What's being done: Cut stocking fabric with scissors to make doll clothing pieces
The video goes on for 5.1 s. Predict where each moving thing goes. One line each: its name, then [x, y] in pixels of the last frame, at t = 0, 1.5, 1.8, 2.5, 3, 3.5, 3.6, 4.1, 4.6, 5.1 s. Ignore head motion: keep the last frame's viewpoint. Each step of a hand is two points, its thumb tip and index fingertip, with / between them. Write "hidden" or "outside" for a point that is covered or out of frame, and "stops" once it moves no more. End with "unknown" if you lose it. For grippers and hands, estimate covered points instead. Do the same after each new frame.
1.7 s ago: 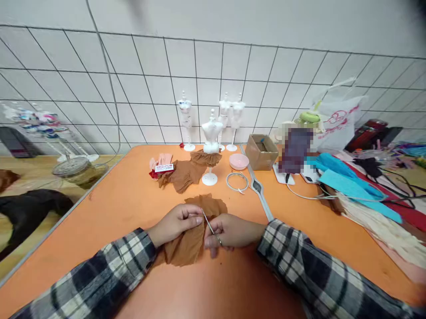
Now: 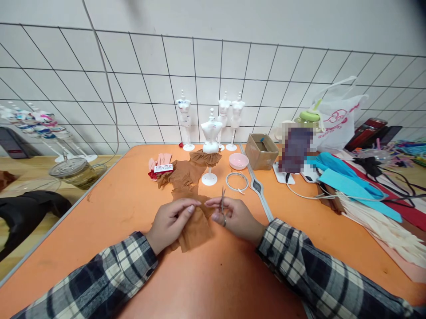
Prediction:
brown stocking fabric piece: [193, 222] [195, 205] [194, 216] [194, 217] [194, 221] [194, 223] stops
small metal scissors: [222, 207] [218, 231] [216, 231] [213, 232] stops
left hand: [195, 208]/[199, 206] [195, 212]/[201, 208] [197, 210]/[201, 207] [199, 210]/[202, 209] [200, 214]/[201, 212] [201, 217]/[203, 213] [201, 218]/[203, 214] [203, 217]/[202, 214] [203, 221]/[205, 214] [202, 221]/[203, 212]
right hand: [209, 217]/[206, 206] [210, 245]/[211, 254] unknown

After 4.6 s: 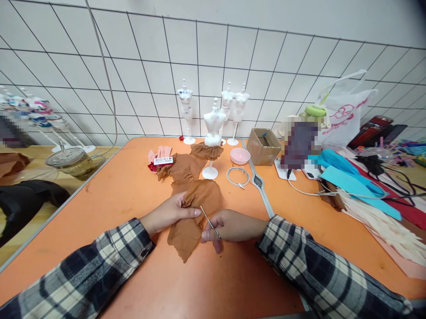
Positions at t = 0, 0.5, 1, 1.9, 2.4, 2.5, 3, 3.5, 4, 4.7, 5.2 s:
brown stocking fabric piece: [193, 220] [193, 218] [194, 208] [194, 220] [194, 223] [194, 224] [194, 226] [195, 219] [195, 221] stops
left hand: [203, 214]/[205, 207] [202, 214]/[204, 206] [202, 215]/[205, 204] [203, 214]/[206, 205] [204, 217]/[208, 204] [204, 219]/[209, 205] [205, 223]/[212, 213] [200, 205]/[204, 197] [203, 211]/[207, 196] [203, 212]/[205, 197] [203, 215]/[206, 195]
right hand: [201, 239]/[204, 244] [202, 244]/[208, 248] [200, 243]/[207, 248] [198, 243]/[207, 248] [199, 243]/[208, 248] [198, 241]/[207, 247] [197, 243]/[206, 241] [201, 242]/[214, 246] [198, 237]/[205, 245] [196, 237]/[208, 247] [199, 241]/[212, 249]

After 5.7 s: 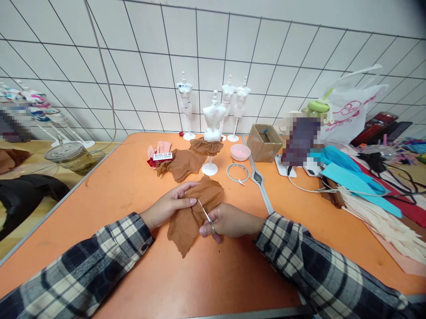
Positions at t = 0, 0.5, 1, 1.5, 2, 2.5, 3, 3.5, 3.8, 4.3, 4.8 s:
left hand: [198, 202]/[203, 187] [200, 207]/[206, 184] [201, 208]/[206, 182] [201, 213]/[206, 181] [199, 200]/[203, 180] [200, 204]/[202, 179] [200, 207]/[202, 179] [201, 210]/[202, 181] [201, 207]/[203, 181] [201, 202]/[201, 179] [201, 203]/[199, 177]

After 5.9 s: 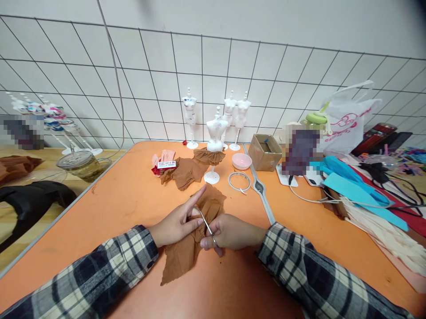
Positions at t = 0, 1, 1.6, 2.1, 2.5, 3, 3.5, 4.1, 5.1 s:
brown stocking fabric piece: [194, 235] [194, 228] [195, 229] [196, 230] [195, 231] [195, 235] [194, 236] [200, 230] [196, 215]
small metal scissors: [209, 229] [212, 226] [211, 226] [210, 227] [210, 227] [210, 226] [211, 225] [225, 203] [226, 197]
left hand: [205, 220]/[204, 187] [202, 210]/[200, 185] [203, 209]/[198, 184] [204, 212]/[200, 185] [204, 215]/[201, 187] [206, 218]/[204, 188] [206, 217]/[203, 188] [206, 212]/[209, 190] [193, 198]/[191, 178]
right hand: [201, 246]/[217, 254] [199, 237]/[208, 244] [200, 239]/[212, 246] [199, 243]/[214, 249] [199, 243]/[213, 249] [198, 242]/[211, 250] [198, 237]/[209, 244] [227, 187]/[210, 198] [214, 208]/[210, 198]

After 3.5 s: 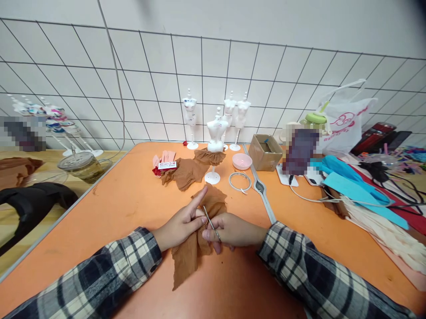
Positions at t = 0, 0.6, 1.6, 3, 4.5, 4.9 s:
brown stocking fabric piece: [196, 236] [201, 230] [197, 215] [208, 207] [201, 197] [198, 191]
small metal scissors: [212, 225] [226, 203] [227, 197] [235, 190] [213, 222] [213, 223]
left hand: [207, 217]/[204, 188] [207, 212]/[210, 190] [194, 198]/[192, 178] [202, 207]/[197, 218] [204, 209]/[199, 212] [203, 205]/[198, 204]
right hand: [200, 237]/[211, 244] [228, 187]/[210, 198] [215, 208]/[211, 198] [223, 194]/[223, 182] [200, 234]/[200, 240] [200, 232]/[201, 239]

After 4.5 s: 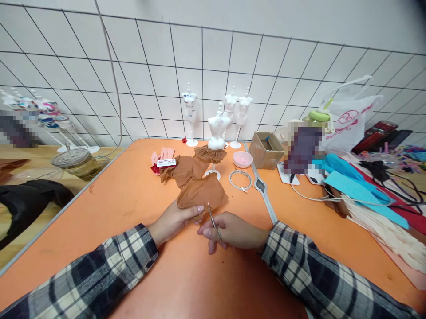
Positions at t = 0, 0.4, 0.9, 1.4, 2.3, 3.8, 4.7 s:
left hand: [204, 208]/[199, 211] [203, 205]/[198, 204] [204, 206]/[199, 210] [206, 207]/[200, 209] [208, 206]/[201, 205] [209, 214]/[209, 202] [203, 204]/[200, 187]
right hand: [200, 234]/[200, 240] [200, 232]/[201, 238] [200, 236]/[201, 242] [199, 237]/[200, 242] [199, 235]/[202, 241] [199, 235]/[202, 242] [199, 235]/[207, 249]

